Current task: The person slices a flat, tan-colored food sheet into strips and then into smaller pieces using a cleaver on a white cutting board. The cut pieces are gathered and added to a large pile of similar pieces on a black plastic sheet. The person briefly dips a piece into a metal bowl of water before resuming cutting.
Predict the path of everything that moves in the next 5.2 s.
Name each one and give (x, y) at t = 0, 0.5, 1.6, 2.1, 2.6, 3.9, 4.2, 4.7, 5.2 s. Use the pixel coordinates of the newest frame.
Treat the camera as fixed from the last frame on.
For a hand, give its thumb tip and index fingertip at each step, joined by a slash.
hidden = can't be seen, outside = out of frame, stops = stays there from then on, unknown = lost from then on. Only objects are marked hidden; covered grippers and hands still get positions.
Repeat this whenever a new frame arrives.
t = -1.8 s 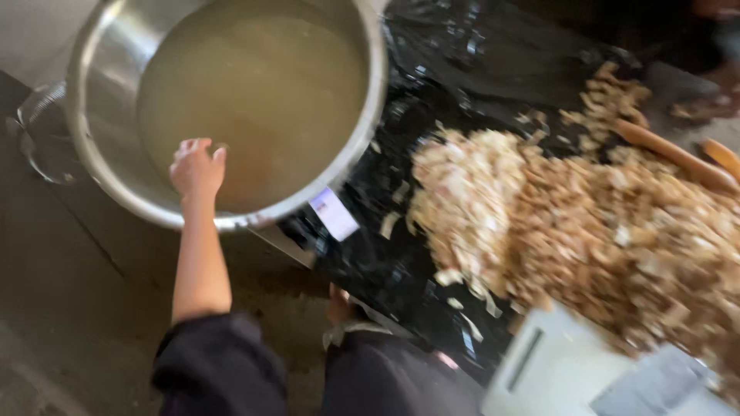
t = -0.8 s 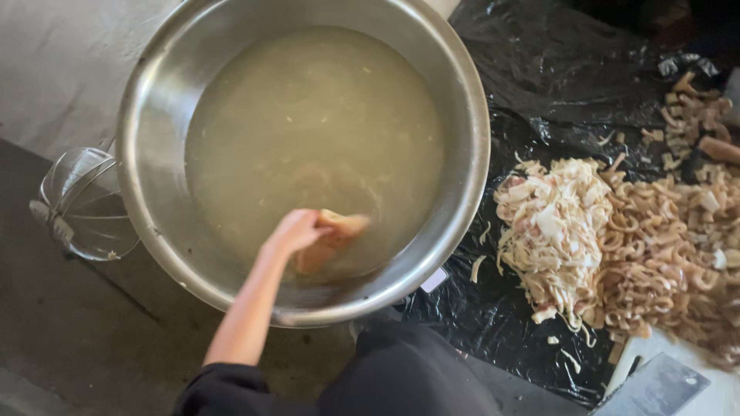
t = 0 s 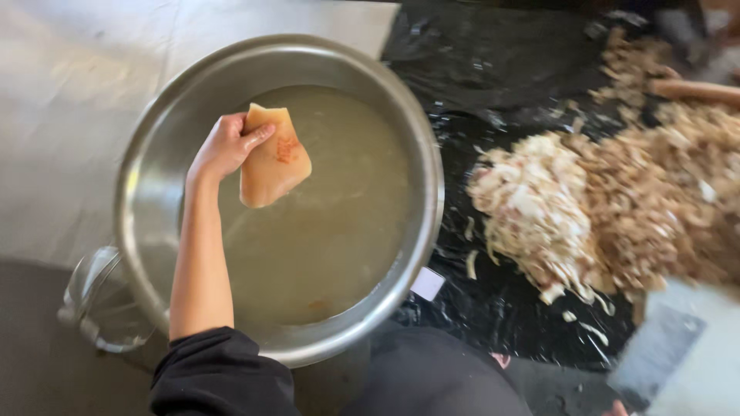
steel cleaver: (654, 352) (585, 391) (612, 351) (637, 353) (636, 350) (601, 283) (618, 286) (599, 329) (565, 275)
flat tan food sheet: (273, 157) outside outside (718, 293) (739, 294) (641, 286) (637, 293) (609, 291) (598, 294)
left hand: (274, 126)/(269, 131) (597, 178)/(600, 169) (597, 253)/(619, 252) (635, 271)/(625, 249) (584, 288)/(577, 280) (555, 266)/(547, 254) (544, 270)/(532, 262) (522, 271)/(512, 264) (534, 273)/(522, 267)
right hand: (599, 373)/(599, 382) (547, 415)/outside (587, 385)/(581, 392) (606, 382)/(599, 388) (602, 384)/(595, 391) (600, 335)/(592, 340) (611, 344)/(604, 345) (618, 373)/(616, 381) (576, 322)/(577, 327)

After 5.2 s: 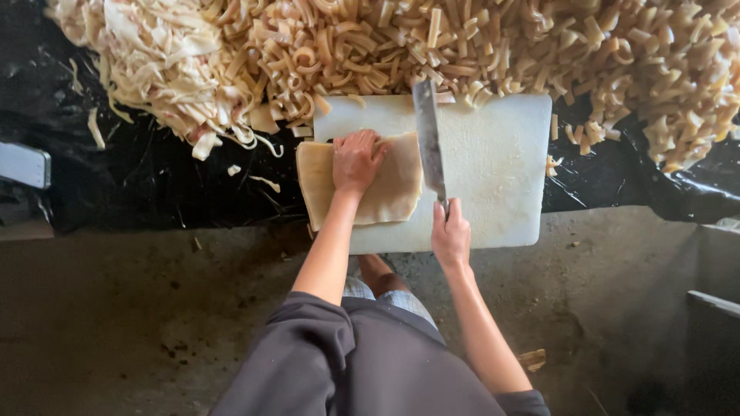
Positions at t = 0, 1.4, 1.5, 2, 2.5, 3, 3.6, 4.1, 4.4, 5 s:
steel cleaver: (430, 141) (519, 177) (505, 173) (507, 148) (520, 130) (515, 137) (485, 178) (496, 172) (448, 152) (434, 157)
flat tan food sheet: (360, 180) (379, 178) (379, 178) (379, 178) (379, 178) (379, 178) (379, 178) (388, 203) (394, 189) (380, 166)
short tan food offcut: hidden (482, 140) (476, 149) (477, 151) (477, 151) (476, 156) (491, 164) hidden hidden hidden
left hand: (391, 145)/(377, 140) (479, 132)/(471, 123) (472, 143)/(462, 139) (467, 152)/(460, 149) (466, 155)/(460, 153) (457, 156)/(456, 153) (381, 168)/(378, 163) (381, 191)/(361, 156) (414, 181)/(403, 148) (415, 171)/(408, 139)
right hand: (440, 201)/(445, 206) (493, 243)/(486, 249) (488, 232)/(483, 236) (489, 206)/(493, 210) (492, 202)/(496, 206) (489, 205)/(490, 210) (491, 240)/(496, 243) (503, 243)/(502, 242) (454, 222)/(460, 222) (442, 228)/(452, 228)

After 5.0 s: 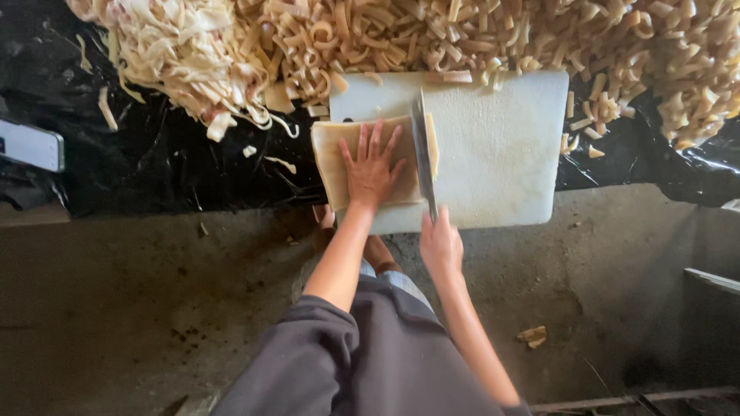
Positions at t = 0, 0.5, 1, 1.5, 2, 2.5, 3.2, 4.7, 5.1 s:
steel cleaver: (423, 153) (434, 171) (515, 159) (528, 122) (493, 136) (475, 140) (463, 124) (454, 125) (463, 142)
flat tan food sheet: (368, 161) (375, 155) (363, 140) (363, 140) (363, 140) (363, 140) (363, 140) (363, 140) (374, 146)
tapered tan food strip: (432, 143) (432, 143) (492, 110) (495, 98) (480, 99) (468, 111) (472, 96) (480, 113) (489, 119)
left hand: (405, 166)/(399, 133) (409, 144)/(396, 108) (452, 109)/(438, 90) (443, 112)/(438, 92) (437, 104)/(433, 87) (432, 98)/(430, 93) (430, 100)/(428, 97) (385, 113)/(382, 113) (348, 125)/(341, 114)
right hand: (427, 224)/(437, 223) (439, 230)/(447, 233) (492, 214)/(489, 221) (495, 189)/(497, 195) (478, 191)/(480, 199) (466, 194)/(468, 200) (453, 190)/(458, 192) (450, 184)/(447, 196) (481, 204)/(486, 202)

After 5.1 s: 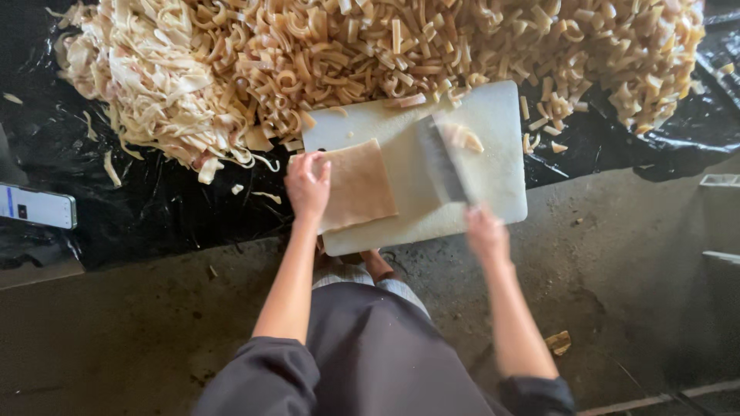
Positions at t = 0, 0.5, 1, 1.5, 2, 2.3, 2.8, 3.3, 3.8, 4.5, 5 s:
steel cleaver: (442, 162) (467, 146) (411, 159) (392, 159) (388, 134) (393, 155) (476, 181) (481, 149) (470, 119) (451, 124) (466, 111)
flat tan food sheet: (349, 185) (354, 186) (362, 174) (357, 152) (351, 135) (342, 133) (334, 156) stops
left hand: (330, 164)/(323, 154) (346, 165)/(335, 156) (355, 139)/(344, 135) (366, 143)/(359, 120) (367, 136)/(361, 112) (367, 132)/(360, 108) (401, 123)/(395, 105) (405, 146)/(387, 133) (390, 149)/(380, 150) stops
right hand: (467, 217)/(472, 214) (500, 196)/(503, 199) (427, 218)/(434, 220) (398, 218)/(406, 222) (393, 192)/(403, 186) (396, 205)/(405, 205) (459, 238)/(454, 249) (465, 214)/(463, 217) (450, 191)/(454, 195) (445, 183)/(451, 187) (455, 180)/(460, 186)

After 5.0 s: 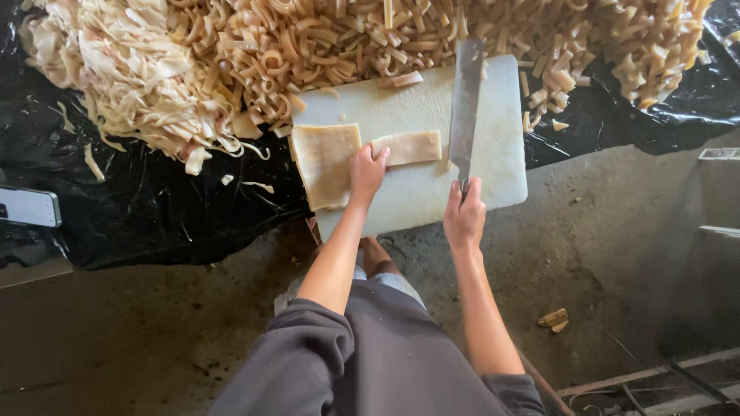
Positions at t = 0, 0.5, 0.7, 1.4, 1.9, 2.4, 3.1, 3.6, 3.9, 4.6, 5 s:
steel cleaver: (466, 109) (444, 145) (457, 107) (464, 104) (434, 158) (476, 123) (431, 145) (428, 151) (459, 110) (418, 147) (415, 149)
wide tan food strip: (406, 148) (405, 154) (405, 152) (402, 149) (398, 153) (398, 155) (393, 155) (392, 159) (394, 158) (386, 158) (382, 159)
right hand: (457, 183)/(462, 188) (441, 193)/(449, 195) (449, 180)/(455, 184) (442, 193)/(448, 195) (432, 209)/(440, 212) (470, 187)/(472, 193) (433, 201)/(440, 206) (427, 204)/(433, 208) (438, 196)/(442, 200) (419, 202)/(426, 204) (416, 202)/(424, 204)

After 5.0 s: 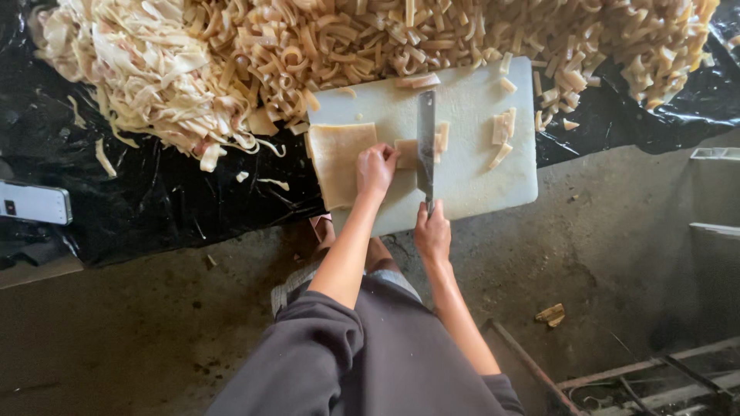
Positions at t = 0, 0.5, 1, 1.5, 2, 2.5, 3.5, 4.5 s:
steel cleaver: (425, 144) (419, 139) (424, 135) (419, 136) (406, 161) (548, 108) (438, 142) (454, 202)
flat tan food sheet: (341, 163) (341, 163) (341, 163) (341, 163) (341, 163) (392, 186) (437, 184) (404, 178)
left hand: (398, 150)/(392, 155) (396, 152)/(392, 154) (387, 154)/(385, 157) (375, 152)/(377, 159) (349, 168)/(333, 158) (358, 183)/(351, 181) (406, 165)/(389, 161) (413, 155)/(404, 132)
right hand: (424, 198)/(431, 200) (423, 195)/(430, 197) (424, 192)/(431, 197) (426, 193)/(433, 194) (429, 214)/(435, 217) (567, 163)/(572, 169) (455, 204)/(461, 203) (467, 248)/(474, 244)

